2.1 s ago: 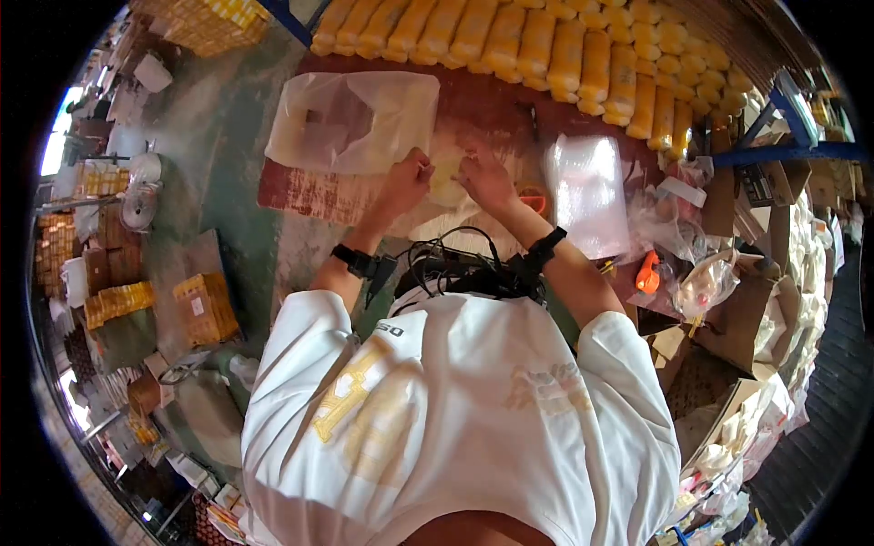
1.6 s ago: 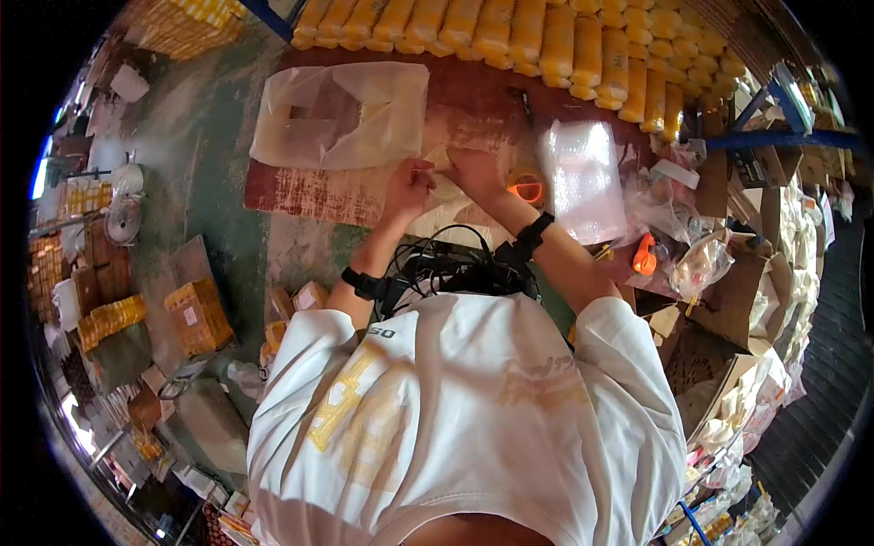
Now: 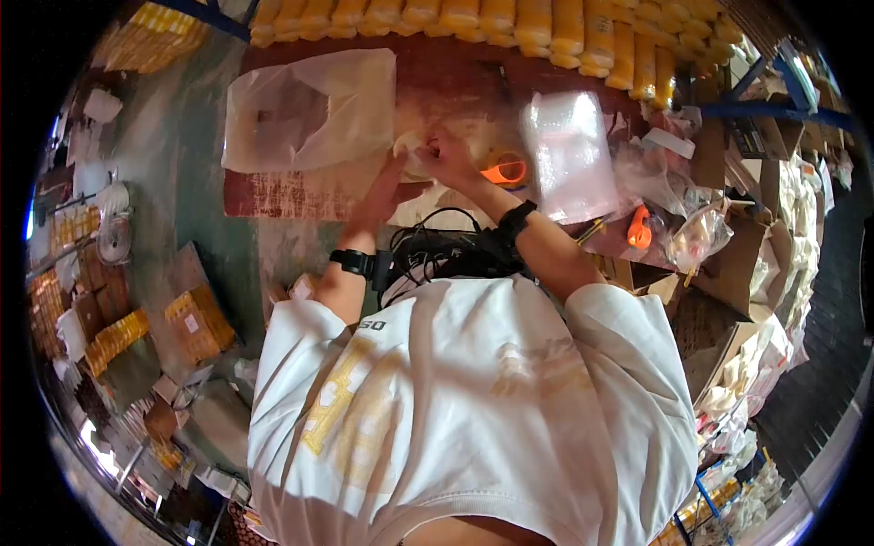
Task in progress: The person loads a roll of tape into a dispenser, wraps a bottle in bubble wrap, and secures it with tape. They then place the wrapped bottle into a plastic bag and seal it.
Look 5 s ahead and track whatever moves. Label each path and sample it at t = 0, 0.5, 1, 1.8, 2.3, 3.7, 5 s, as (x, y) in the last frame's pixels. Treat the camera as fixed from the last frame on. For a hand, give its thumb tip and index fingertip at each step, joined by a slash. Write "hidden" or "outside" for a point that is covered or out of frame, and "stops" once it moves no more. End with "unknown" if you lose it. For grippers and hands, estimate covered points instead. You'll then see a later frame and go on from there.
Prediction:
bubble-wrapped yellowish roll: (411, 154) (422, 157) (417, 165) (416, 164) (425, 161) (415, 162) (373, 138)
orange and blue tape dispenser: (504, 171) (504, 171) (504, 171) (499, 178) (452, 181) (440, 151) (422, 167)
left hand: (405, 155)/(409, 148) (415, 155)/(407, 147) (420, 169)/(399, 159) (425, 166)/(404, 152) (436, 167)/(406, 152) (418, 164)/(401, 145) (388, 126)/(376, 115)
right hand: (415, 152)/(423, 143) (425, 154)/(450, 150) (431, 165)/(440, 179) (505, 195)/(506, 173) (440, 187)/(471, 185) (419, 160)/(435, 143) (417, 170)/(439, 179)

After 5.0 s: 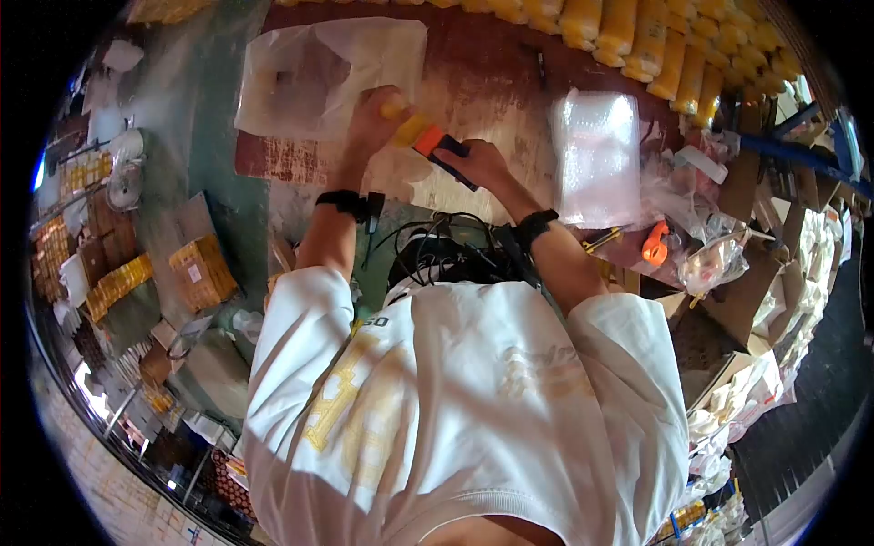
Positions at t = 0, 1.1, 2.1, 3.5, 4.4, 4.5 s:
bubble-wrapped yellowish roll: (392, 115) (418, 165) (443, 164) (421, 141) (385, 148) (389, 148)
orange and blue tape dispenser: (441, 150) (462, 179) (535, 204) (467, 174) (418, 156) (421, 154)
left hand: (410, 104)/(398, 90) (429, 169)/(429, 147) (486, 195)/(493, 166) (431, 165)/(438, 108) (391, 141)/(384, 132) (395, 141)/(393, 132)
right hand: (435, 154)/(458, 165) (447, 182)/(480, 179) (521, 199)/(528, 214) (454, 175)/(476, 191) (409, 163)/(434, 157) (412, 159)/(440, 155)

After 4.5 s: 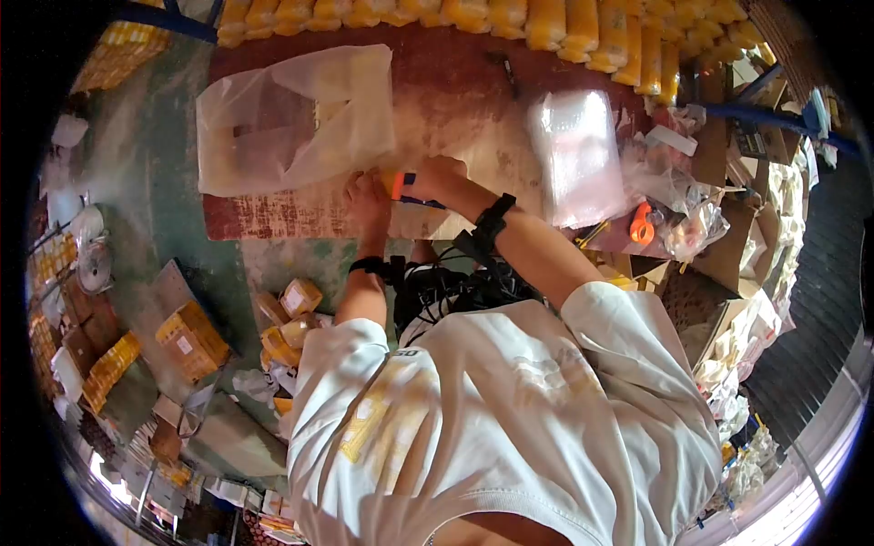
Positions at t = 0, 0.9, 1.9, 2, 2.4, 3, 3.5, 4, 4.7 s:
bubble-wrapped yellowish roll: (371, 186) (409, 190) (411, 177) (408, 174) (415, 168) (429, 176) (408, 182) (529, 107) (596, 34)
orange and blue tape dispenser: (415, 190) (494, 197) (474, 192) (471, 191) (490, 202) (502, 207) (490, 181) (503, 187) (503, 187)
left hand: (377, 177)/(372, 168) (415, 204)/(410, 173) (473, 210)/(458, 153) (464, 207)/(451, 153) (464, 207)/(447, 155) (489, 203)/(471, 159) (441, 191)/(413, 157) (538, 136)/(524, 112) (432, 243)/(422, 240)
right hand: (404, 195)/(430, 184) (486, 201)/(508, 195) (481, 203)/(501, 194) (475, 202)/(496, 194) (494, 212)/(514, 211) (498, 206)/(499, 214) (492, 198)/(496, 177) (614, 182)/(611, 149) (622, 45)/(623, 55)

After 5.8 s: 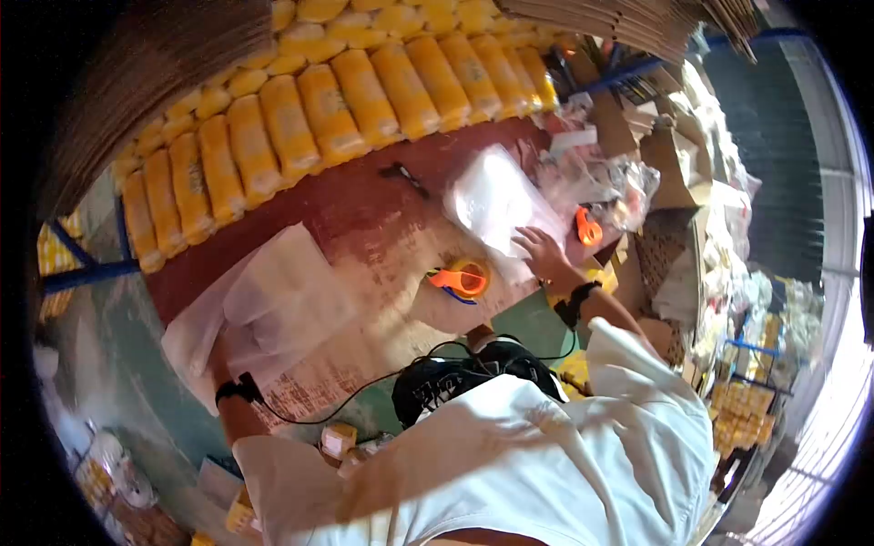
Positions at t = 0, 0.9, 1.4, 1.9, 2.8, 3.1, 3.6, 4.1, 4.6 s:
pale yellowish roll: hidden hidden (248, 342) (272, 386) (575, 331) (561, 318) (554, 325) (533, 332) (530, 329)
clear bubble wrap pouch: (503, 207) (501, 210) (504, 213) (508, 219) (541, 254) (574, 218) (565, 223) (568, 242) (518, 230)
left hand: (225, 342)/(218, 342) (241, 345)/(231, 346) (222, 331)/(230, 330) (238, 386)/(264, 359) (593, 326)/(562, 298) (582, 305)/(538, 274) (578, 316)/(539, 276) (555, 308)/(518, 281) (532, 328)/(520, 314)
right hand: (524, 261)/(516, 238) (507, 242)/(505, 241) (517, 232)/(531, 225) (511, 232)/(515, 233) (574, 230)/(566, 235) (607, 241)/(599, 238) (598, 235)/(594, 225) (570, 284)/(573, 277) (571, 253)/(538, 260)

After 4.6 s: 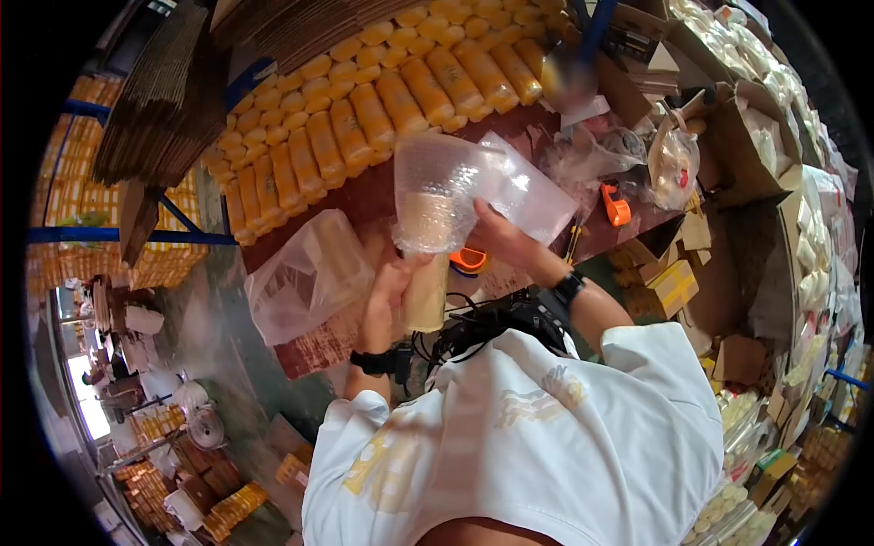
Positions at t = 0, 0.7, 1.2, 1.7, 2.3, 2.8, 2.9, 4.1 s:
pale yellowish roll: (427, 266) (409, 284) (405, 299) (408, 314) (421, 298) (425, 301) stops
clear bubble wrap pouch: (441, 188) (406, 260) (401, 284) (409, 295) (427, 297) (429, 301) stops
left hand: (416, 260)/(425, 254) (387, 273)/(388, 254) (386, 288)/(399, 272) (381, 301)/(398, 293) (436, 322)/(428, 310) (412, 321)/(413, 317) (413, 321)/(415, 316) (421, 316)/(422, 319)
right hand: (473, 197)/(451, 210) (403, 267)/(410, 276) (412, 286)/(414, 264) (413, 276)/(421, 283) (437, 300)/(433, 296) (461, 305)/(456, 299) (462, 306)/(462, 301) (427, 310)/(439, 292)

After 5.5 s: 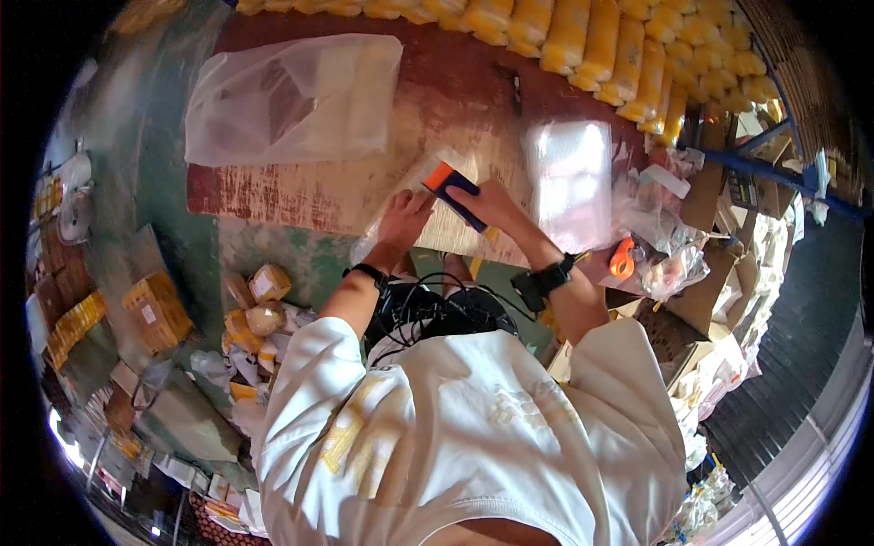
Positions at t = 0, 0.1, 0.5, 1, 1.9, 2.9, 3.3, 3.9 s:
pale yellowish roll: (410, 199) (407, 199) (403, 201) (388, 200) (392, 201) (403, 198) (417, 192) (414, 192)
clear bubble wrap pouch: (407, 202) (404, 202) (401, 204) (384, 203) (390, 202) (400, 200) (413, 194) (410, 194)
left hand: (428, 215)/(434, 193) (429, 216)/(433, 195) (427, 209)/(403, 169) (425, 212)/(403, 163) (427, 218)/(423, 177) (437, 213)/(424, 172) (432, 214)/(426, 175) (440, 209)/(435, 183)
right hand: (449, 193)/(469, 212) (438, 183)/(464, 199) (440, 180)/(464, 198) (437, 182)/(453, 206) (450, 192)/(454, 219) (453, 201)/(458, 229) stops

